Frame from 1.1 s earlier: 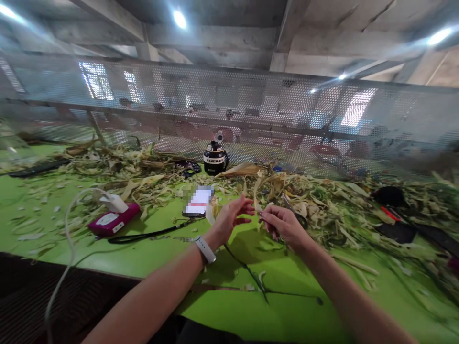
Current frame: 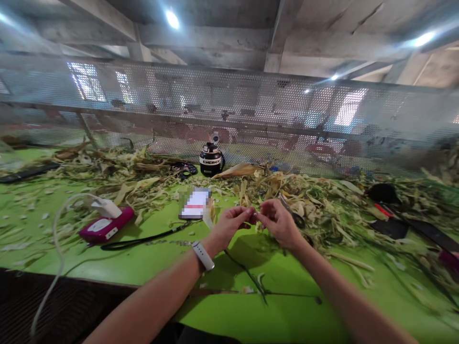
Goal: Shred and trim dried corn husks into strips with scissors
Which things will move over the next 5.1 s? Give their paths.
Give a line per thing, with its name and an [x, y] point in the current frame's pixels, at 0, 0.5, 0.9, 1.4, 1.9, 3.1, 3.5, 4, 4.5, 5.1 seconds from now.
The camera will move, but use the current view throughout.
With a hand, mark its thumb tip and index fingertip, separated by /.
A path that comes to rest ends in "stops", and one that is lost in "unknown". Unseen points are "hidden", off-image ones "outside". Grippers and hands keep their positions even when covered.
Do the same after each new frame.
left hand: [255, 212]/[254, 218] [257, 218]/[255, 216] [258, 219]/[256, 218] [256, 218]/[253, 216] [257, 218]/[256, 217] [257, 218]/[256, 216] [263, 224]/[261, 225] [265, 223]/[260, 216] [264, 222]/[261, 222] [265, 223]/[262, 215]
right hand: [256, 216]/[259, 210] [260, 212]/[257, 200] [260, 214]/[258, 205] [261, 217]/[259, 217] [260, 214]/[260, 217] [260, 215]/[262, 225] [261, 213]/[269, 225] stops

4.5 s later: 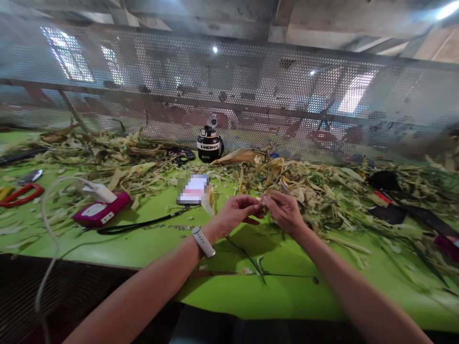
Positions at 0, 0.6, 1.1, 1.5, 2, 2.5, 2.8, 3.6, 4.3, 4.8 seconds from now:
small pale corn husk strip: [263, 200] [261, 201] [260, 202] [264, 202] [253, 192] [256, 195] stops
left hand: [265, 206]/[262, 207] [266, 208]/[262, 199] [261, 206]/[260, 205] [262, 208]/[263, 209] [252, 196]/[251, 192] [255, 199]/[254, 194] [255, 200]/[254, 194] [256, 199]/[253, 196] [261, 202]/[260, 199] [259, 198]/[260, 195]
right hand: [264, 197]/[274, 210] [261, 193]/[272, 209] [262, 194]/[268, 208] [267, 188]/[275, 204] [259, 200]/[256, 196] [260, 198]/[256, 197] [259, 195]/[258, 196] [260, 197]/[259, 197] [258, 197]/[258, 189] [259, 195]/[259, 189]

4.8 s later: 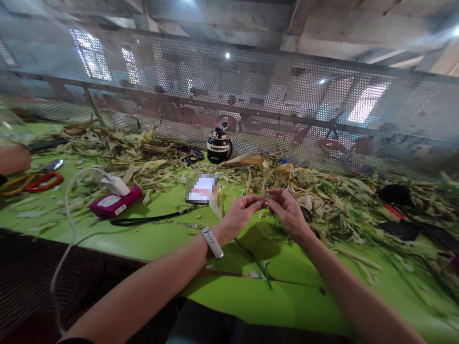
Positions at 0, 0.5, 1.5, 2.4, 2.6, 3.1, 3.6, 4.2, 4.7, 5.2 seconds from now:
right hand: [268, 199]/[267, 194] [269, 202]/[268, 201] [268, 200]/[269, 204] [267, 200]/[267, 202] [268, 202]/[267, 199] [266, 203]/[265, 204] [266, 200]/[268, 204] [269, 199]/[267, 198] [271, 199]/[270, 197] [268, 203]/[268, 205]

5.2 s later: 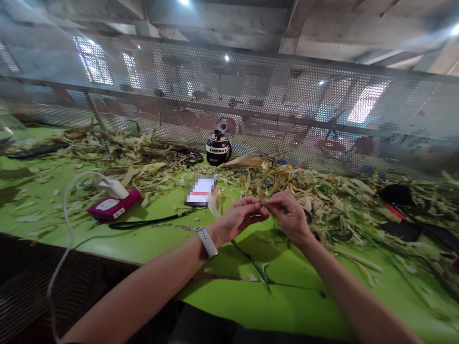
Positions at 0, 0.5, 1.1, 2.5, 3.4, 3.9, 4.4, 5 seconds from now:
left hand: [263, 206]/[260, 206] [269, 205]/[265, 209] [268, 206]/[265, 207] [261, 204]/[260, 202] [267, 204]/[264, 207] [268, 204]/[265, 216] stops
right hand: [266, 206]/[266, 207] [266, 202]/[269, 201] [266, 205]/[269, 213] [263, 203]/[264, 195] [267, 200]/[266, 203] [266, 200]/[266, 203] [264, 204]/[258, 201] [266, 205]/[265, 200]

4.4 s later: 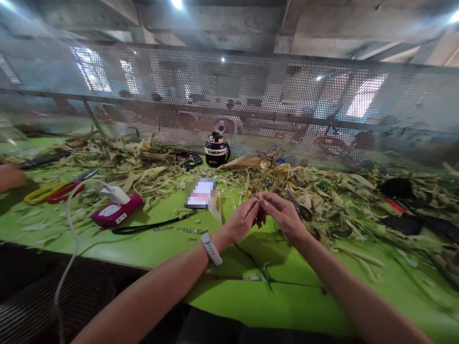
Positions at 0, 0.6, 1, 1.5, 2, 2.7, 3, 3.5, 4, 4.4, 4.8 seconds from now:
small pale corn husk strip: [259, 198] [259, 200] [263, 203] [261, 205] [266, 204] [261, 207] [261, 205] [261, 201] stops
left hand: [264, 203]/[262, 215] [263, 203]/[262, 214] [258, 200]/[257, 215] [262, 203]/[258, 212] [265, 209]/[268, 205] [257, 196]/[257, 193] [260, 201]/[257, 197] [262, 202]/[261, 201] [266, 205]/[265, 208] [267, 204]/[264, 209] [262, 202]/[260, 207]
right hand: [263, 203]/[257, 201] [265, 204]/[263, 199] [267, 198]/[266, 203] [259, 203]/[262, 213] [266, 199]/[269, 209] [267, 197]/[264, 204] [266, 203]/[264, 199] [266, 201]/[263, 203] [266, 200]/[270, 202] [266, 201]/[262, 203] [264, 203]/[260, 200]

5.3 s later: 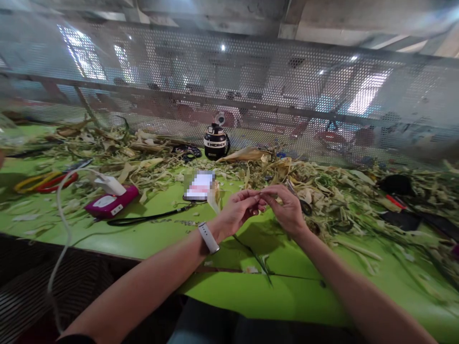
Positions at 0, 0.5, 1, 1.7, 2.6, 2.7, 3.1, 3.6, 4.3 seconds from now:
dark-handled scissors: [303, 204] [303, 204] [303, 204] hidden [312, 194] [308, 197] [291, 208] [285, 208] [303, 194]
left hand: [264, 199]/[262, 197] [265, 195]/[262, 200] [264, 196]/[261, 197] [263, 197]/[260, 203] [258, 190]/[256, 196] [256, 188]/[255, 194] [253, 184]/[252, 190] [257, 187]/[255, 194] [256, 188]/[255, 194]
right hand: [263, 196]/[261, 195] [264, 195]/[266, 202] [266, 193]/[268, 207] [282, 186]/[278, 201] [311, 200]/[312, 199] [308, 203]/[303, 196] [280, 213]/[284, 210] [277, 215]/[280, 214] [291, 194]/[293, 196]

